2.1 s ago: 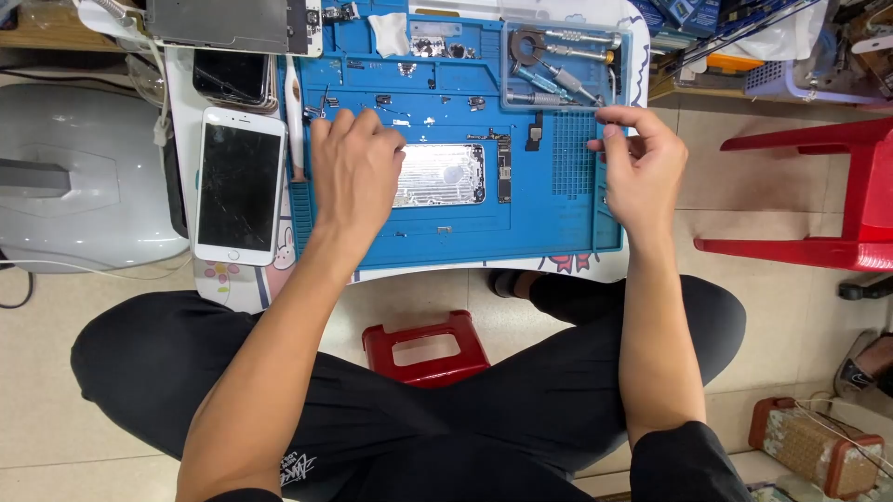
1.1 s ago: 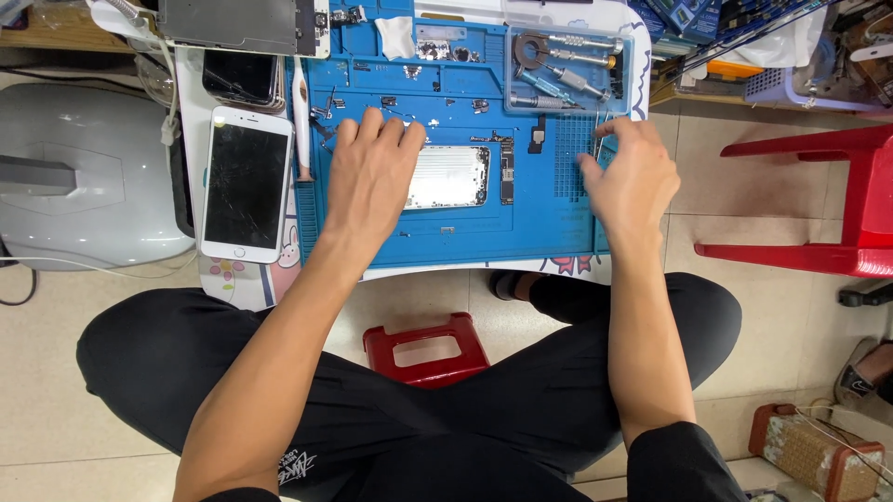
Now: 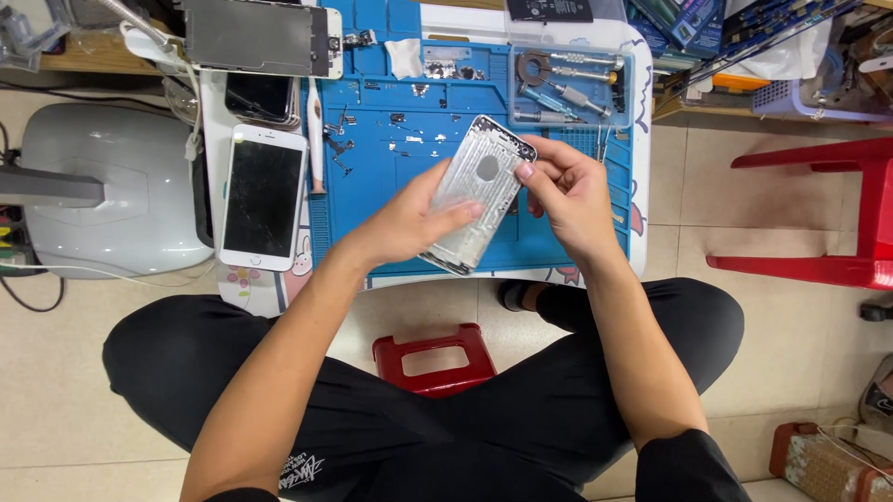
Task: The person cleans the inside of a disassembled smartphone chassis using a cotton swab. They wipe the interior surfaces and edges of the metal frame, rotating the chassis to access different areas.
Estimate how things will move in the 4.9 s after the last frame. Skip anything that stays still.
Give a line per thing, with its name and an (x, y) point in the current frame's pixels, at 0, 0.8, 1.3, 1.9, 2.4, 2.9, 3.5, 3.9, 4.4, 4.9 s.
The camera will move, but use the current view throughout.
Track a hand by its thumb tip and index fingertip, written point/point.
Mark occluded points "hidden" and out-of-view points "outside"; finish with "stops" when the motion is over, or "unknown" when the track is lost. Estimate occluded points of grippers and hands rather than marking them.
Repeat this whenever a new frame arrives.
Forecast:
silver phone chassis: (474, 195) (249, 116) (61, 97) (117, 89) (121, 92) (156, 94) (183, 96) (211, 94) (327, 118) (450, 197)
white toothbrush: (315, 132) hidden hidden hidden hidden hidden hidden hidden (494, 180) (515, 196)
detached phone screen assembly: (262, 38) (262, 38) (234, 36) (261, 24) (262, 32) stops
left hand: (483, 206)/(491, 166) (161, 66)/(225, 36) outside/(20, 80) outside/(62, 92) outside/(75, 71) (0, 57)/(98, 49) (62, 50)/(135, 45) (96, 57)/(151, 30) (260, 84)/(247, 69) (437, 155)/(457, 112)
right hand: (520, 170)/(519, 142) (389, 155)/(393, 178) (318, 87)/outside (314, 13)/outside (327, 69)/(318, 77) (348, 132)/(366, 112) (341, 100)/(347, 81) (324, 89)/(337, 82) (502, 188)/(478, 183) (478, 203)/(480, 204)

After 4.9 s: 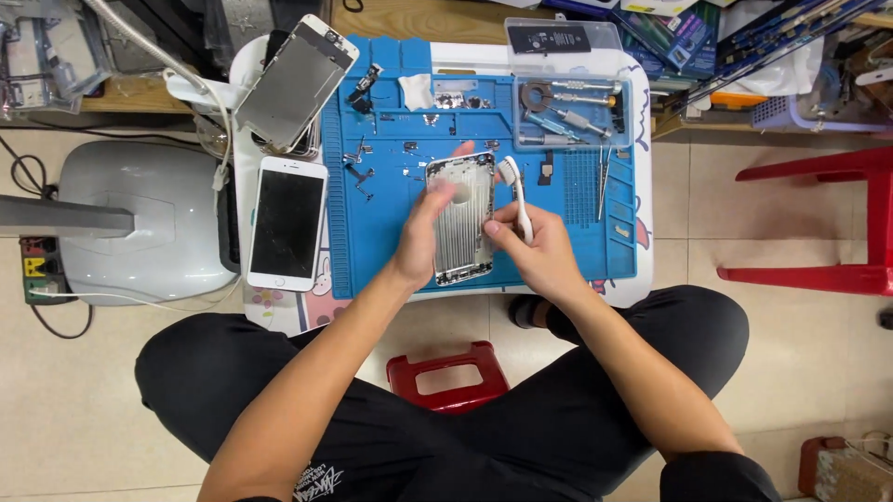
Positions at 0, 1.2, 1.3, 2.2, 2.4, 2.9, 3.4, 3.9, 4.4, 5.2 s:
silver phone chassis: (460, 219) (475, 247) (475, 248) (451, 236) (449, 234) (459, 215) (458, 260) (475, 263) (426, 284) (312, 378)
white toothbrush: (522, 216) (529, 194) (525, 201) (494, 191) (493, 186) (520, 158) (518, 201) (529, 207) (624, 230) (771, 303)
left hand: (447, 181)/(465, 141) (449, 176)/(508, 166) (450, 177)/(508, 168) (448, 172)/(472, 162) (449, 172)/(474, 160) (459, 152)/(481, 140) (472, 194)/(497, 182) (502, 222)/(510, 183) (450, 229)/(454, 229) (283, 332)/(297, 319)
right hand: (487, 224)/(489, 225) (540, 192)/(532, 203) (535, 200)/(527, 210) (501, 189)/(491, 193) (499, 184)/(489, 182) (507, 166)/(512, 136) (515, 207)/(517, 191) (523, 208)/(524, 200) (622, 235)/(623, 220) (741, 305)/(737, 313)

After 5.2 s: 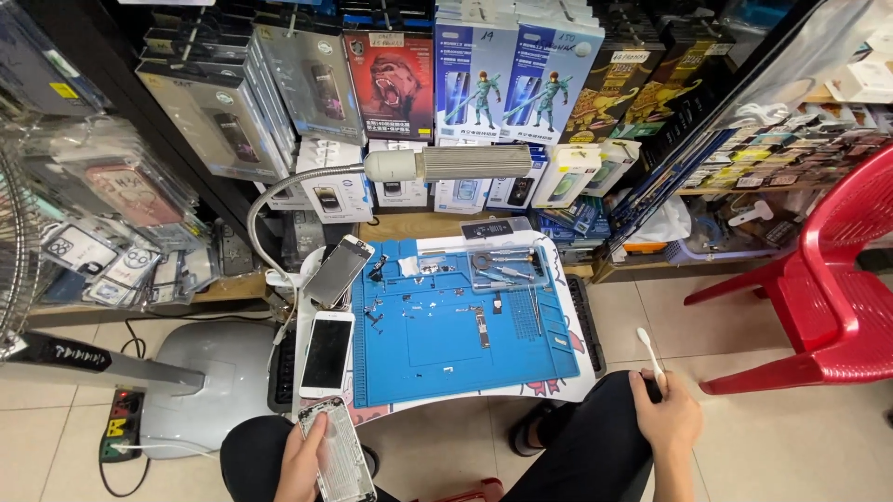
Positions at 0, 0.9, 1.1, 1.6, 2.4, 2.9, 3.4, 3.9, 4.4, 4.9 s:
silver phone chassis: (336, 453) (357, 423) (354, 426) (357, 426) (420, 352) (441, 323) (439, 313) stops
white toothbrush: (657, 371) (608, 332) (613, 339) (620, 340) (563, 317) (462, 288) (472, 276) (459, 282) stops
left hand: (321, 414)/(329, 410) (345, 382)/(333, 411) (343, 385)/(355, 386) (347, 386)/(351, 380) (404, 322)/(431, 313) (433, 299)/(432, 279) (426, 287)/(433, 271) (427, 290)/(434, 272) stops
right hand: (637, 375)/(642, 384) (604, 339)/(624, 362) (613, 348)/(628, 366) (619, 349)/(631, 369) (570, 315)/(566, 312) (465, 285)/(464, 287) (476, 275)/(474, 275) (461, 283)/(461, 281) (468, 278)/(466, 277) (467, 278)/(467, 278)

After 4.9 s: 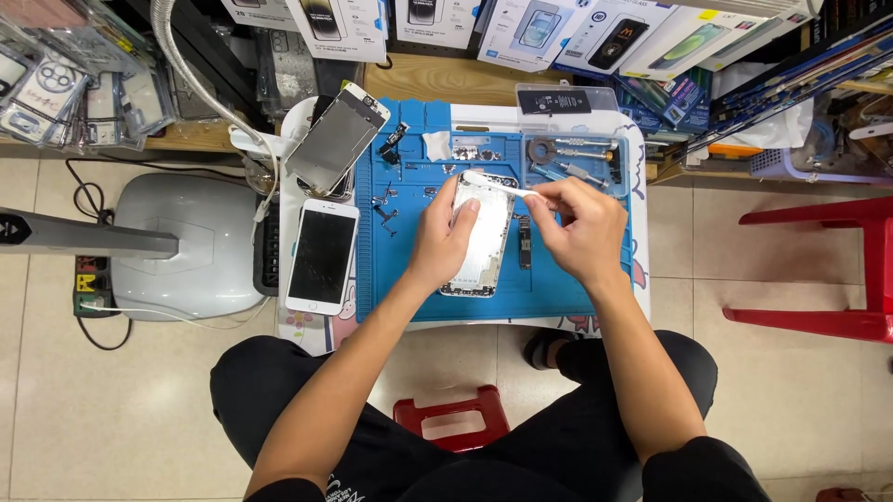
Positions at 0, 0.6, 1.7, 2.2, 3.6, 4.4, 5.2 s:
silver phone chassis: (479, 234) (463, 219) (451, 215) (451, 212) (432, 205) (453, 220) (460, 226)
white toothbrush: (526, 194) (551, 183) (533, 200) (535, 196) (511, 225) (524, 187) (521, 190)
left hand: (477, 204)/(483, 175) (455, 186)/(458, 156) (443, 185)/(449, 157) (440, 182)/(447, 157) (416, 173)/(414, 149) (442, 191)/(447, 167) (460, 191)/(471, 167)
right hand: (533, 193)/(533, 193) (555, 179)/(554, 180) (540, 199)/(538, 199) (542, 195)/(539, 195) (518, 220)/(515, 223) (530, 188)/(530, 186) (527, 192)/(527, 188)

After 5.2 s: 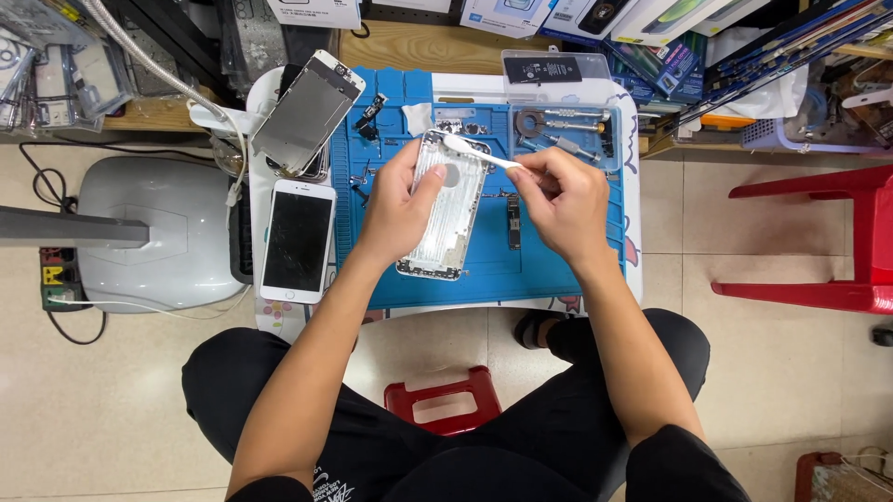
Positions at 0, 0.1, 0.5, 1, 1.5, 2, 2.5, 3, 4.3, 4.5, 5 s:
white toothbrush: (509, 165) (515, 163) (511, 166) (497, 176) (488, 176) (509, 168) (509, 172) (512, 168) (517, 175) (530, 159) (521, 168)
left hand: (442, 166)/(454, 140) (436, 165)/(449, 143) (433, 165)/(445, 143) (450, 182)/(456, 156) (463, 189)/(451, 154) (453, 181)/(447, 157) (461, 188)/(456, 143) (467, 190)/(466, 148) (440, 168)/(433, 125) stops
right hand: (515, 167)/(515, 162) (522, 163)/(522, 160) (516, 167)/(515, 163) (503, 175)/(500, 172) (496, 176)/(495, 172) (514, 167)/(514, 159) (511, 172)/(514, 166) (517, 166)/(518, 158) (526, 175)/(522, 173) (540, 158)/(534, 154) (528, 170)/(524, 167)

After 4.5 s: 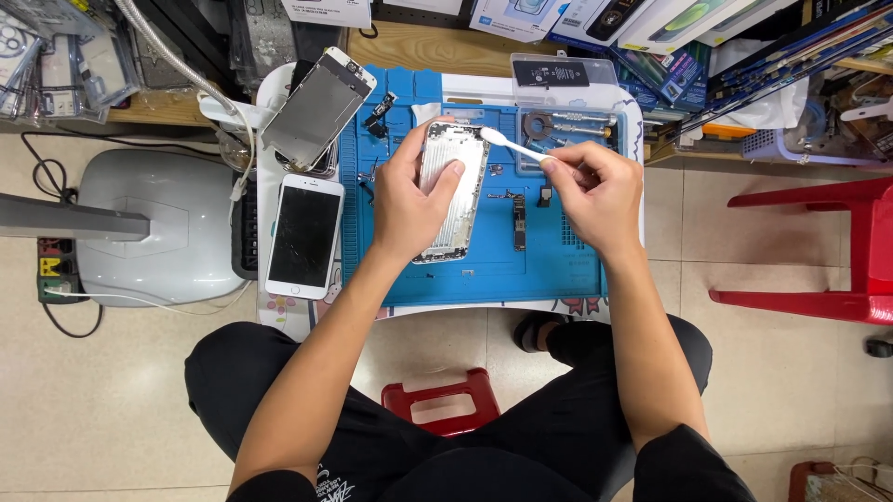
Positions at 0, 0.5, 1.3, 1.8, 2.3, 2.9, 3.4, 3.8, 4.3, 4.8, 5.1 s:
silver phone chassis: (449, 192) (446, 193) (453, 206) (464, 214) (465, 213) (462, 200) (458, 202) (468, 197) (468, 235) (453, 200) (451, 200)
white toothbrush: (541, 159) (532, 167) (517, 172) (515, 171) (520, 170) (521, 166) (492, 186) (519, 178) (511, 191) (541, 161) (536, 169)
left hand: (458, 165)/(451, 120) (454, 166)/(451, 122) (463, 176)/(460, 133) (477, 190)/(477, 142) (476, 189)/(475, 141) (468, 165)/(455, 119) (446, 159)/(478, 156) (438, 161)/(482, 147) (412, 166)/(480, 152) (427, 140)/(487, 150) (429, 143)/(484, 157)
right hand: (551, 158)/(545, 154) (539, 170)/(535, 166) (522, 171)/(518, 170) (524, 172)/(519, 167) (524, 172)/(524, 169) (530, 171)/(527, 165) (480, 197)/(482, 198) (483, 184)/(488, 202) (488, 187)/(484, 204) (551, 160)/(543, 165) (544, 168)/(539, 171)

